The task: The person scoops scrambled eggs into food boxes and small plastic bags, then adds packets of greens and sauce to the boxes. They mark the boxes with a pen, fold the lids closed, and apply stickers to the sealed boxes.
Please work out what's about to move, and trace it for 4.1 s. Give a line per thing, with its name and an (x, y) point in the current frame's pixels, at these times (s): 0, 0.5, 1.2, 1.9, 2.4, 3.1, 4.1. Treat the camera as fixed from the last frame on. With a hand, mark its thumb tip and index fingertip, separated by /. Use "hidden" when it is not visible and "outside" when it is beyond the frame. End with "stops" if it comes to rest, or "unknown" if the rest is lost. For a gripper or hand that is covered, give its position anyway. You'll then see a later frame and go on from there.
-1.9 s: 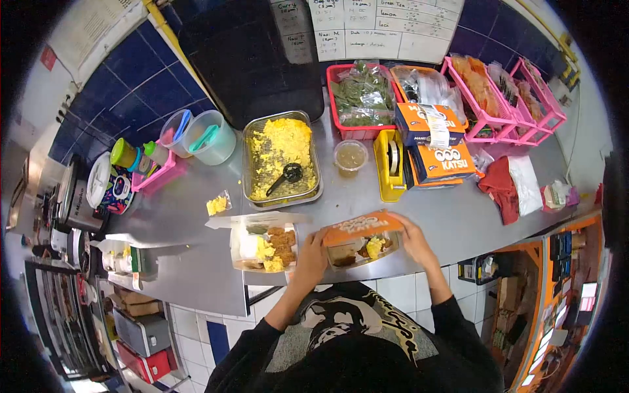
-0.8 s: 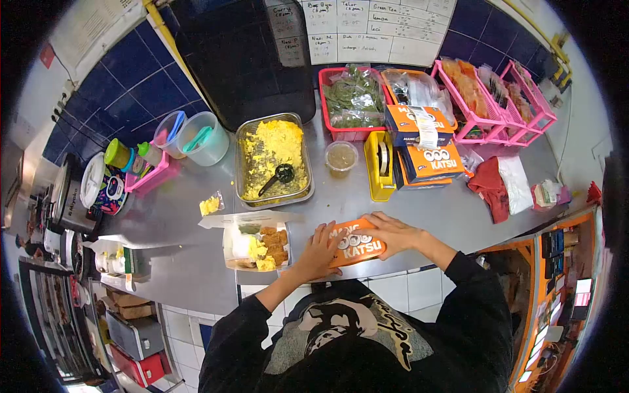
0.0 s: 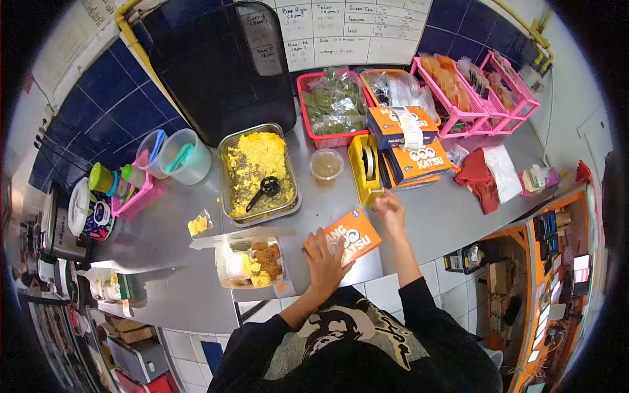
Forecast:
orange Mang Katsu food box: (250, 261) (250, 261) (250, 261) (245, 271) (243, 273) (246, 276) (255, 266)
left hand: (353, 260)/(344, 235) (351, 250)/(340, 228) (202, 247)/(179, 239) (216, 268)/(218, 253) (215, 272)/(216, 254) (238, 292)/(223, 263) (260, 289)/(251, 259)
right hand: (377, 196)/(377, 199) (360, 246)/(358, 235) (276, 241)/(273, 220) (276, 267)/(270, 248) (273, 277)/(271, 258) (264, 290)/(249, 263) (366, 189)/(376, 181)

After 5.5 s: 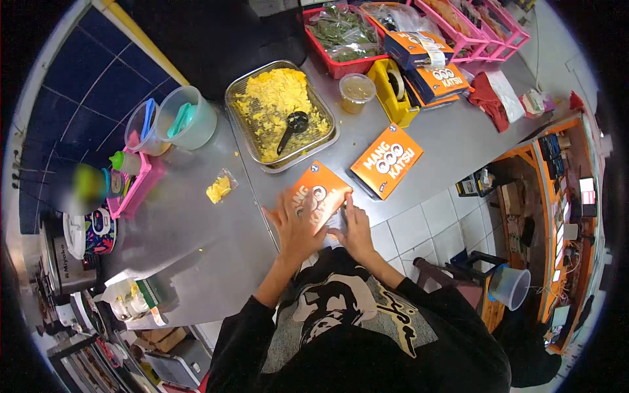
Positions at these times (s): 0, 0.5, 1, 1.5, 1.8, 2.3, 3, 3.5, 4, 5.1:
orange Mang Katsu food box: (314, 198) (375, 181) (404, 154) (411, 154) (405, 151) (403, 146) (404, 146) (387, 165) (385, 165) (392, 161)
white food box with yellow lettering: (138, 296) (138, 296) (138, 296) (138, 296) (138, 296) (138, 296) (138, 296) (138, 296) (137, 301) (235, 255)
white barcode order slip: (334, 224) (454, 201) (418, 165) (424, 162) (419, 158) (411, 153) (407, 155) (395, 164) (389, 155) (399, 160)
white barcode order slip: (157, 316) (157, 316) (157, 316) (157, 316) (157, 316) (157, 316) (157, 316) (157, 316) (153, 315) (279, 279)
left hand: (323, 222)/(311, 189) (375, 213)/(364, 164) (403, 186)/(401, 152) (415, 176)/(414, 156) (409, 170)/(400, 144) (407, 168)/(393, 136) (407, 166)/(396, 139) (269, 221)/(248, 207) (152, 324)/(147, 323) (267, 283)/(260, 269)
right hand: (333, 225)/(352, 192) (436, 205)/(468, 165) (417, 146)/(428, 111) (408, 103)/(411, 108) (398, 102)/(397, 107) (413, 119)/(413, 122) (410, 148)/(406, 120) (424, 158)/(446, 139) (381, 158)/(393, 146) (249, 246)/(238, 229)

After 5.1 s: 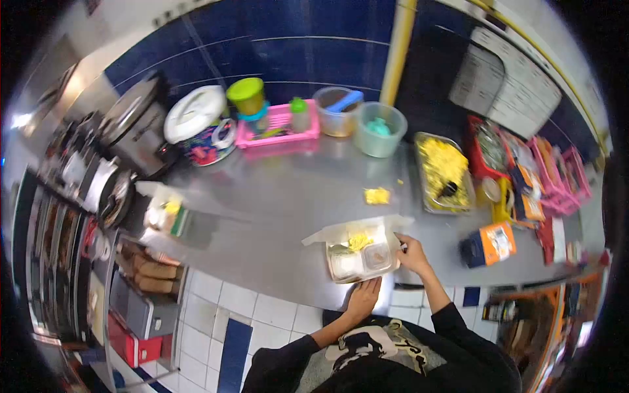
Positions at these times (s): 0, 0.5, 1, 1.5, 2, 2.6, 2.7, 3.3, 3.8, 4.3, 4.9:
white food box with yellow lettering: (361, 253) (429, 244) (426, 249) (417, 250) (405, 255) (421, 251) (422, 246) (459, 226) (456, 227) (443, 232) (451, 229)
white barcode order slip: (383, 292) (392, 285) (392, 285) (392, 285) (392, 285) (392, 285) (392, 285) (392, 285) (392, 285) (438, 249) (412, 242)
left hand: (374, 289)/(379, 274) (351, 231)/(348, 223) (362, 246)/(362, 234) (377, 267)/(365, 245) (383, 279)/(377, 239) (381, 283)/(388, 249) (391, 280)/(395, 247) (433, 255)/(425, 232) (431, 256)/(428, 231) (414, 265)/(428, 250) (426, 259)/(430, 246)
right hand: (396, 249)/(391, 231) (424, 217)/(425, 203) (422, 238)/(416, 227) (420, 262)/(413, 245) (412, 278)/(392, 244) (414, 273)/(408, 248) (478, 218)/(484, 203) (511, 224)/(510, 227) (439, 252)/(441, 239) (451, 256)/(458, 243) (516, 214)/(522, 213)

